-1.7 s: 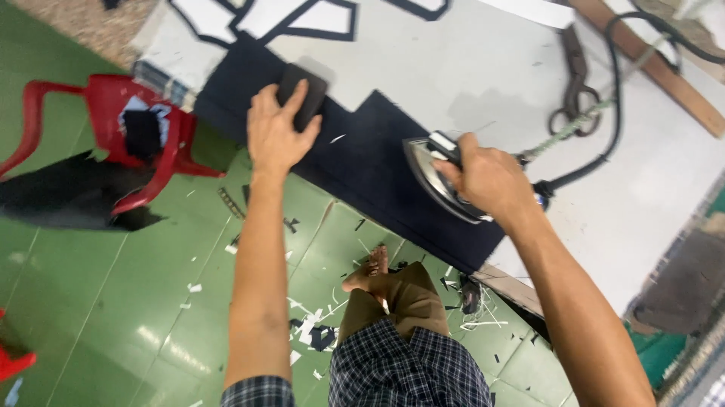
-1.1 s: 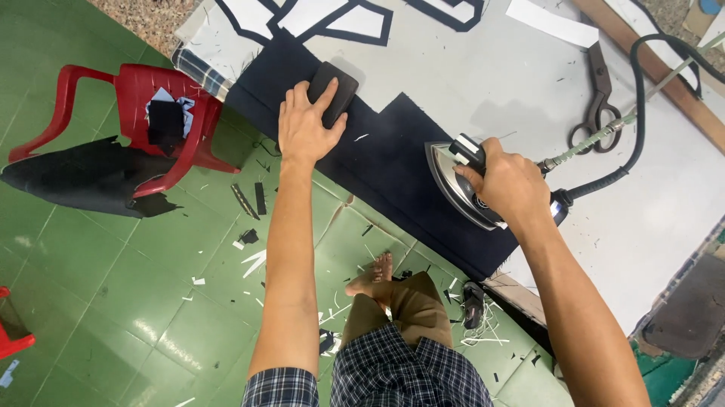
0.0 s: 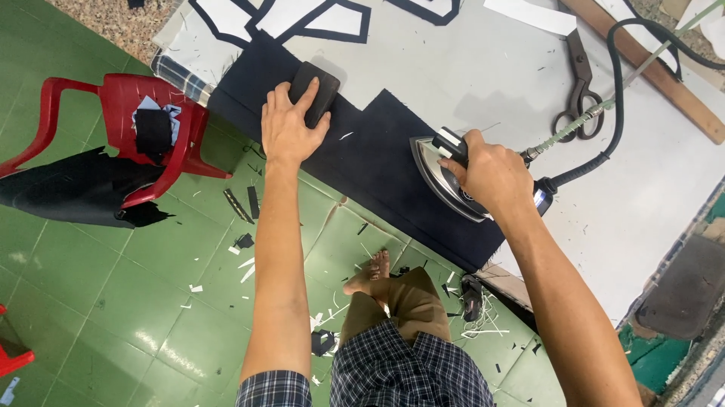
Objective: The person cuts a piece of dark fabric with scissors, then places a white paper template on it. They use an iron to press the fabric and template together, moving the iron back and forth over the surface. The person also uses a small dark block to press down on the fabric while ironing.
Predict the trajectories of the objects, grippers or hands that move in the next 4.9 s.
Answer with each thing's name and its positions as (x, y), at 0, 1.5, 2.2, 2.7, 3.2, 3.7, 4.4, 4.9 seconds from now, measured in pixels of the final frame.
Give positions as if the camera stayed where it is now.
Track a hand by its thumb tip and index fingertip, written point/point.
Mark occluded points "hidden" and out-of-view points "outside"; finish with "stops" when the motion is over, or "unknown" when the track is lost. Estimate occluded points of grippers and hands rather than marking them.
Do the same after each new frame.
steam iron with black handle: (471, 180) (470, 179) (476, 188) (502, 207) (520, 223) (527, 230) (517, 216) (529, 222)
left hand: (328, 116)/(317, 82) (329, 118)/(316, 83) (448, 230)/(418, 218) (505, 246)/(473, 238) (508, 250)/(476, 245) stops
right hand: (442, 167)/(471, 155) (448, 159)/(453, 133) (449, 165)/(469, 156) (477, 188)/(497, 177) (498, 203)/(515, 195) (505, 213)/(523, 203) (493, 202)/(512, 189) (503, 211)/(523, 192)

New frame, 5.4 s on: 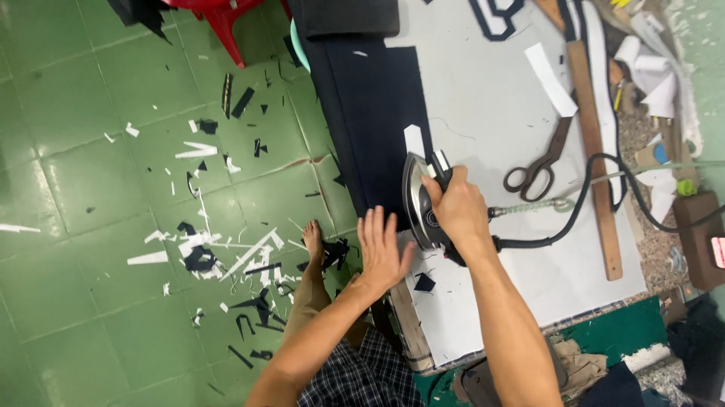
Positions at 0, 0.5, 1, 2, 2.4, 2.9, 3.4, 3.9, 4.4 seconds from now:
steam iron with black handle: (435, 205) (414, 139) (418, 129) (411, 102) (413, 103) (407, 105) stops
small dark pressing block: (350, 16) (350, 16) (350, 16) (356, 21) (357, 3) outside stops
left hand: (413, 242)/(395, 214) (437, 256)/(429, 220) (409, 232)/(409, 204) (356, 31)/outside (350, 15)/outside (350, 2)/outside outside stops
right hand: (423, 178)/(450, 186) (410, 102)/(429, 110) (408, 94)/(432, 92) (432, 79)/(434, 112) (443, 80)/(439, 108) (437, 81)/(435, 110) (437, 78)/(435, 110) (433, 75)/(436, 110) (429, 72)/(436, 108)

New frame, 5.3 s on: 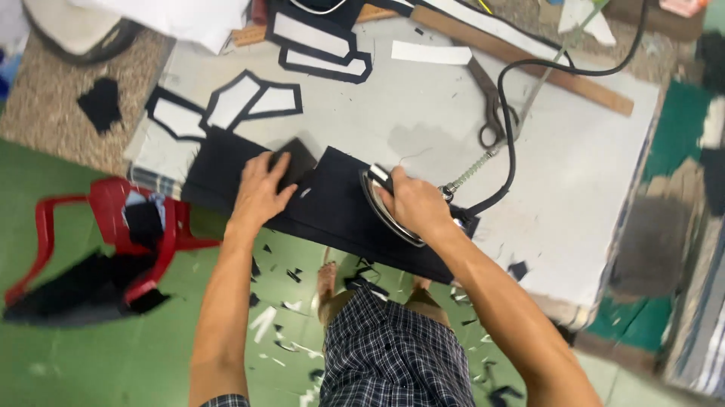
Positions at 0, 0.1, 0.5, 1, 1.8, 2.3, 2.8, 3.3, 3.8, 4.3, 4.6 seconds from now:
steam iron with black handle: (410, 208) (429, 211) (466, 222) (463, 228) stops
small dark pressing block: (284, 168) (308, 178) (307, 179) (269, 174) (288, 184) (309, 194) stops
left hand: (294, 188)/(287, 155) (315, 195)/(318, 162) (312, 200)/(320, 161) (269, 200)/(266, 156) (290, 206)/(296, 163) (309, 216)/(321, 174) stops
right hand: (377, 189)/(397, 186) (396, 201)/(416, 194) (435, 216)/(450, 206) (437, 228)/(453, 212) stops

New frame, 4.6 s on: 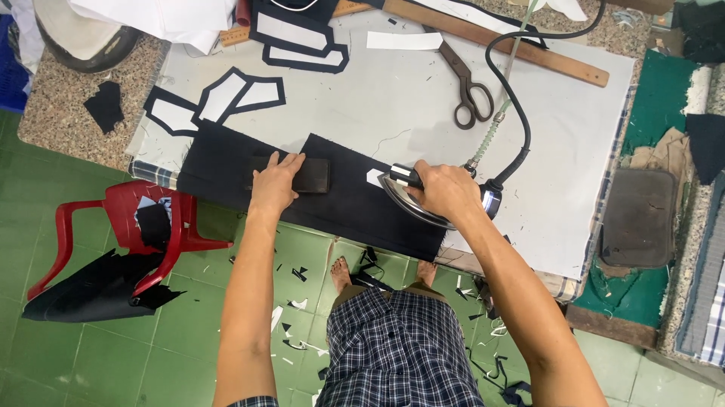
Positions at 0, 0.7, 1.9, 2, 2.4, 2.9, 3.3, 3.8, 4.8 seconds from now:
small dark pressing block: (293, 175) (294, 175) (314, 170) (318, 165) stops
left hand: (293, 198)/(304, 156) (293, 198)/(304, 156) (320, 187)/(315, 152) (331, 178)/(317, 152) stops

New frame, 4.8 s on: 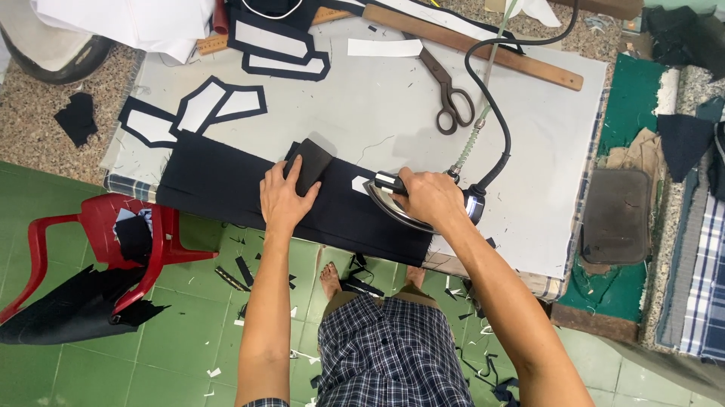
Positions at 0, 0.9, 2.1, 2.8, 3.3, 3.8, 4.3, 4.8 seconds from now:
steam iron with black handle: (419, 202) (419, 201) (354, 183) (356, 181) (356, 182) (361, 185) stops
small dark pressing block: (304, 173) (304, 173) (246, 162) (247, 161) (242, 162) (246, 219) (288, 237) (291, 236)
left hand: (318, 183)/(299, 158) (318, 183)/(299, 157) (266, 169)/(237, 150) (265, 168)/(237, 149) (259, 171)/(231, 151) (208, 220)/(251, 196) (257, 236)/(296, 213) (263, 234)/(299, 211)
right hand: (398, 200)/(409, 190) (398, 201)/(409, 189) (324, 180)/(335, 157) (324, 175)/(343, 166) (327, 182)/(344, 167) stops

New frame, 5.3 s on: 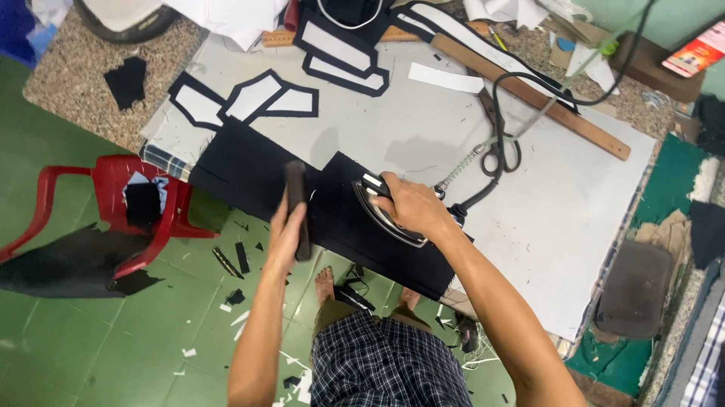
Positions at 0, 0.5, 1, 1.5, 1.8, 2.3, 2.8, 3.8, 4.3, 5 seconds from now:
steam iron with black handle: (402, 210) (394, 201) (403, 210) (410, 212) (409, 214) (412, 219) (413, 219) (398, 197) (382, 214) (386, 201)
small dark pressing block: (298, 210) (272, 149) (272, 152) (273, 149) (273, 150) (273, 155) (273, 155) (275, 154) (313, 173) (323, 178)
left hand: (309, 208)/(294, 187) (288, 164)/(269, 138) (289, 167)/(269, 139) (291, 164)/(269, 137) (291, 162)/(269, 138) (290, 163)/(269, 140) (289, 162)/(269, 140) (293, 168)/(276, 140) (314, 195)/(324, 167) (325, 198)/(333, 172)
right hand: (375, 201)/(384, 182) (368, 194)/(391, 189) (376, 196)/(396, 194) (382, 200)/(403, 197) (382, 201)/(402, 198) (381, 211)/(405, 201) (381, 213)/(404, 202) (393, 168)/(410, 174) (384, 184)/(402, 202) (392, 172)/(406, 189)

